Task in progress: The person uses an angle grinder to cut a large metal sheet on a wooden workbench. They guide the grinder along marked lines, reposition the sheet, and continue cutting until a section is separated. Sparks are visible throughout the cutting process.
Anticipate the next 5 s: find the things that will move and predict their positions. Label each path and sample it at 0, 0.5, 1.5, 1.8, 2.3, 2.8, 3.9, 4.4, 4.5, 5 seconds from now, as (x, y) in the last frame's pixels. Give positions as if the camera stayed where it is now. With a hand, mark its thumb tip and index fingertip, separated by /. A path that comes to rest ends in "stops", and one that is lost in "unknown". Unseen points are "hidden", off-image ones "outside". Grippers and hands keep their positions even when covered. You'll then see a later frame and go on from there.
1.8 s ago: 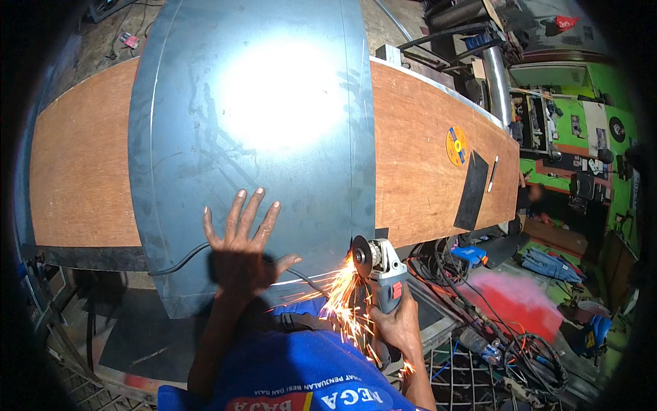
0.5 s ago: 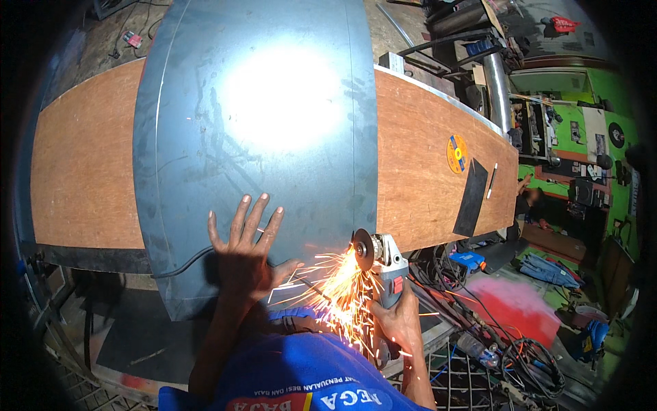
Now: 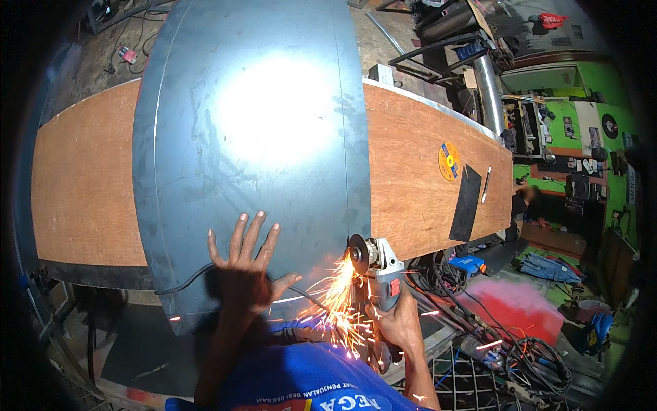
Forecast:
grey angle grinder: (386, 282) (385, 277) (387, 265) (387, 263) (388, 257) (387, 250) (388, 236) (389, 231) (389, 229) (389, 223)
right hand: (369, 306)/(387, 287) (368, 301)/(386, 283) (368, 292)/(387, 269) (368, 289)/(387, 270) (370, 285)/(386, 265) (371, 279)/(388, 260) (368, 266)/(385, 248) (369, 260)/(388, 244) (369, 259)/(386, 240) (369, 253)/(387, 235)

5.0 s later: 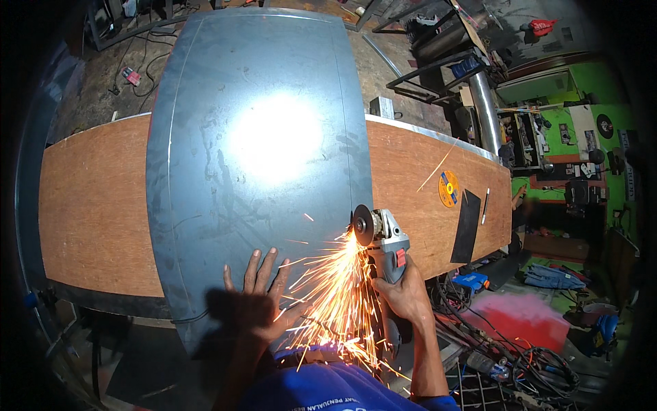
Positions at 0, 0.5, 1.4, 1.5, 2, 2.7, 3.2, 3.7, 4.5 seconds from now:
grey angle grinder: (393, 253) (392, 246) (393, 236) (393, 236) (392, 228) (392, 218) (391, 210) (390, 204) (390, 192)
right hand: (375, 281)/(391, 264) (375, 276)/(391, 258) (376, 266)/(391, 250) (375, 265)/(391, 249) (375, 257)/(390, 242) (376, 247)/(389, 233) (375, 239)/(388, 225) (375, 233)/(387, 219) (373, 220)/(387, 206)

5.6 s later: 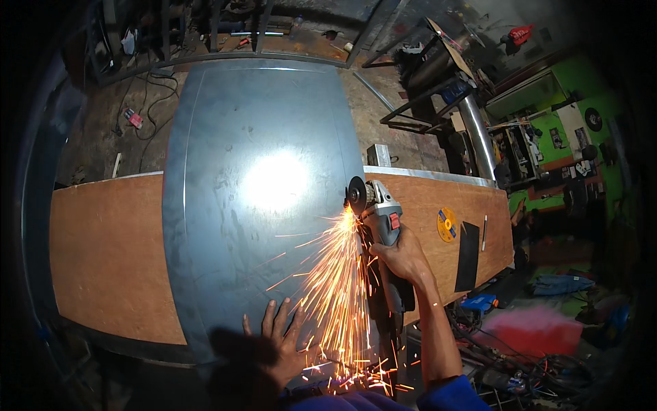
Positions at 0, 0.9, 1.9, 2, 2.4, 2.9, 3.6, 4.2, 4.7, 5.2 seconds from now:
grey angle grinder: (387, 220) (384, 206) (381, 194) (381, 192) (380, 185) (378, 177) (384, 219) (387, 262) (391, 288) (393, 311)
right hand: (374, 249)/(385, 237) (372, 234)/(384, 227) (369, 221)/(379, 219) (370, 220)/(380, 218) (368, 214)/(378, 213) (367, 204)/(376, 205) (374, 247)/(388, 235) (378, 289)/(393, 271) (380, 314)/(395, 296) (383, 338)/(396, 317)

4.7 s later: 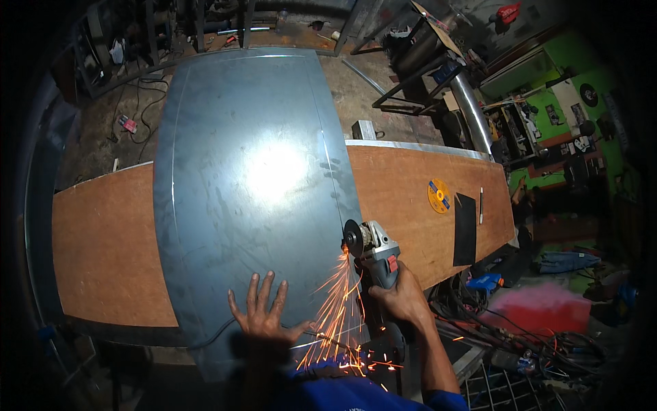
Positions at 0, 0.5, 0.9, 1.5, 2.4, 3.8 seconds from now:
grey angle grinder: (383, 262) (388, 286) (389, 300) (394, 324) (397, 345) (392, 309)
right hand: (372, 289)/(388, 270) (378, 315)/(392, 292) (380, 328)/(392, 307) (385, 349)/(396, 329) (388, 367)/(398, 346) (384, 336)/(397, 313)

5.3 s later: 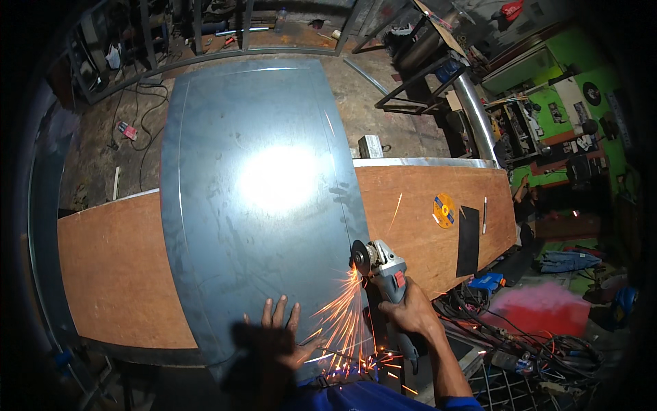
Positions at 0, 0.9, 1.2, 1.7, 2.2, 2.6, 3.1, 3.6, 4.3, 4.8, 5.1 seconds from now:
grey angle grinder: (390, 277) (386, 255) (385, 248) (382, 233) (379, 219) (377, 208) (372, 190) (370, 178) (383, 243) (389, 278) (392, 294)
right hand: (382, 306)/(398, 286) (379, 284)/(394, 267) (376, 278)/(391, 258) (373, 261)/(388, 245) (370, 249)/(384, 231) (368, 238)/(382, 221) (366, 219)/(380, 205) (361, 208)/(372, 198) (376, 272)/(391, 256) (381, 307)/(396, 288) (384, 322)/(397, 300)

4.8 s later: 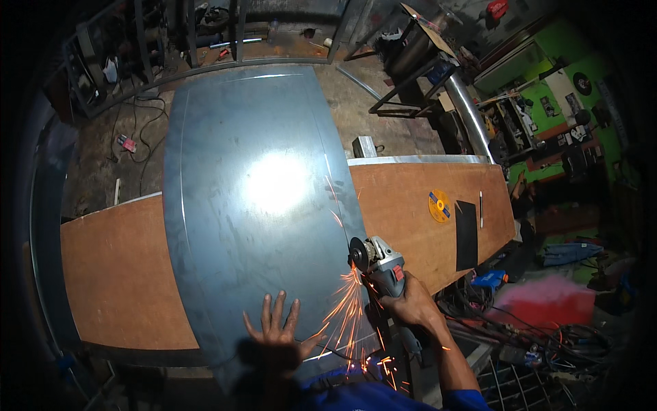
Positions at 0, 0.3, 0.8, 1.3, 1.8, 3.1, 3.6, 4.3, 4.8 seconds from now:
grey angle grinder: (388, 273) (392, 288) (397, 309) (401, 327) (404, 342) (439, 264) (429, 233) (428, 226) (434, 223)
large blue-grey metal sheet: (263, 218) (263, 218) (263, 218) (263, 218) (263, 218) (261, 223) (256, 220) (245, 229) (228, 243)
left hand: (323, 339)/(296, 305) (323, 339)/(295, 305) (324, 336)/(295, 302) (320, 336)/(293, 303) (317, 337)/(293, 303) (292, 373)/(279, 354) (273, 391)/(267, 381) (220, 376)/(221, 364) (160, 383)/(172, 384)
right hand: (382, 302)/(397, 283) (386, 316)/(398, 295) (391, 337)/(403, 315) (394, 352)/(406, 331) (398, 366)/(407, 344) (433, 278)/(432, 266) (421, 243)/(429, 228) (420, 237)/(435, 226) (425, 237)/(457, 225)

